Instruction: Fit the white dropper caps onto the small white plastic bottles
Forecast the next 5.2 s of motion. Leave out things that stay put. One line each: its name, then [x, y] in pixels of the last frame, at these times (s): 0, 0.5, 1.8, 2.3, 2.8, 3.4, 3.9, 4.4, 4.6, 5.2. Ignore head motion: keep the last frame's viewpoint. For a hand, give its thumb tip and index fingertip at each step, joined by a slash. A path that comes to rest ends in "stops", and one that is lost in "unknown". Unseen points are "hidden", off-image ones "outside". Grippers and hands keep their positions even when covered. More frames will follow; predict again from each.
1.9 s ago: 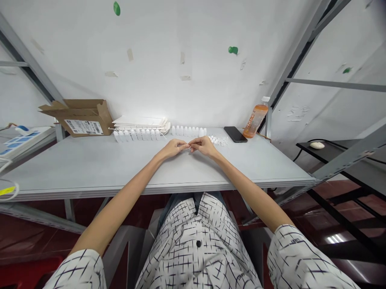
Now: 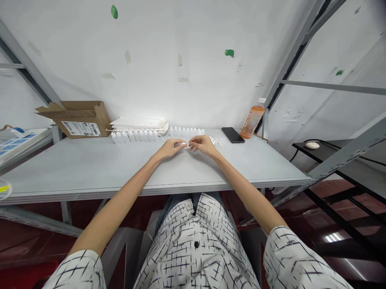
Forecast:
small white plastic bottle with cap: [185, 144] [185, 145] [185, 145] [184, 144] [181, 142] [152, 144] [113, 143] stops
left hand: [188, 145]/[188, 147] [188, 145]/[188, 147] [188, 146]/[189, 147] [188, 144]/[189, 145] [185, 143]/[185, 142] [158, 146]/[154, 145] [119, 146]/[115, 145] [117, 145]/[112, 140] [119, 145]/[106, 138] [154, 138]/[155, 139]
right hand: [188, 144]/[189, 145] [188, 144]/[189, 146] [188, 145]/[188, 147] [185, 144]/[187, 143] [191, 140]/[189, 138] [195, 142]/[191, 144] [196, 145]/[192, 147] [196, 145]/[192, 147] [196, 145]/[192, 147] [200, 139]/[197, 139]

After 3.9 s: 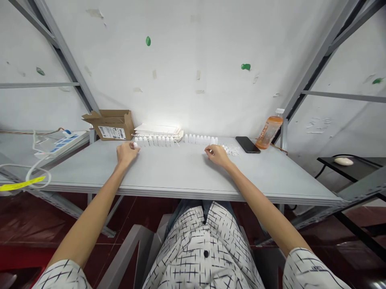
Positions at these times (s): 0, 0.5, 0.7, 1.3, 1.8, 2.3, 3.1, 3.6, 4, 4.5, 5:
small white plastic bottle: [216, 140] [216, 140] [216, 140] [216, 140] [215, 140] [215, 141] [198, 147] [195, 148] stops
small translucent dropper tip: hidden hidden hidden hidden hidden hidden hidden hidden hidden [233, 145] [227, 139]
left hand: [140, 149]/[137, 148] [138, 148]/[134, 144] [140, 148]/[130, 142] [171, 143]/[172, 144] [191, 147]/[193, 149] [189, 146]/[190, 148] [199, 149]/[199, 148] [194, 150]/[194, 150] stops
right hand: [209, 152]/[205, 154] [209, 152]/[205, 154] [209, 152]/[205, 154] [213, 147]/[210, 146] [212, 142]/[213, 137] [214, 141]/[213, 138] [199, 146]/[200, 147] [224, 137]/[222, 138] [235, 146]/[237, 147] [233, 145]/[236, 146] [225, 139]/[233, 142]

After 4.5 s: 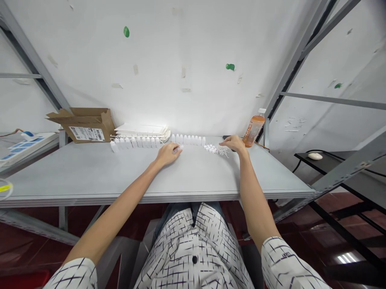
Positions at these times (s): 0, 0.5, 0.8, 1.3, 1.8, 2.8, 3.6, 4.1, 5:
small translucent dropper tip: [220, 144] [213, 139] [193, 149] [188, 153] [188, 151] [187, 153] stops
left hand: [180, 150]/[179, 150] [180, 149]/[179, 150] [184, 154]/[183, 154] [186, 156]/[184, 155] stops
right hand: [220, 144]/[223, 146] [212, 139]/[220, 141] [192, 148]/[199, 149] [186, 153]/[191, 153] [186, 151]/[189, 154] [186, 156]/[187, 154] stops

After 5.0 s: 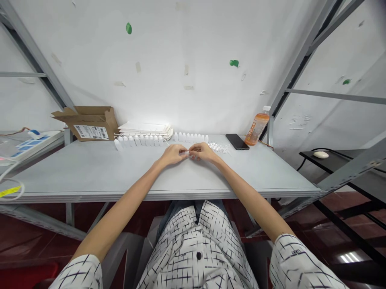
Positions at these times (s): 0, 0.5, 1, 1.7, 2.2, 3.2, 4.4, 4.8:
left hand: [187, 155]/[187, 155] [187, 154]/[188, 151] [189, 151]/[187, 150] [189, 151]/[188, 149] [189, 150]/[186, 153] [188, 151]/[187, 147] stops

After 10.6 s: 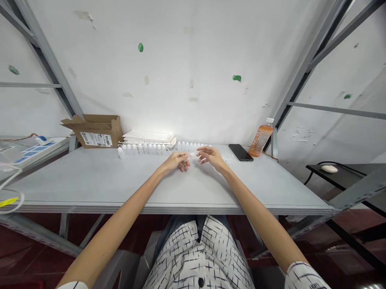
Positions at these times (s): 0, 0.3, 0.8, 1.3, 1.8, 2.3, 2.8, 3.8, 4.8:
white dropper cap: hidden [213, 155] [213, 155] [213, 156] [211, 154] [197, 155] [196, 157] [196, 160] [195, 162]
left hand: [193, 155]/[192, 159] [191, 155]/[189, 155] [187, 154]/[188, 148] [189, 157]/[190, 153] [191, 158]/[189, 154] [194, 162]/[189, 157] [195, 165]/[190, 159] [195, 166]/[190, 160] [194, 162]/[191, 160]
right hand: [197, 153]/[198, 151] [202, 148]/[202, 147] [222, 150]/[220, 149] [216, 155]/[213, 154] [213, 152]/[211, 153] [198, 152]/[199, 153] [197, 155]/[197, 155] [196, 163]/[195, 160] [194, 162]/[196, 162]

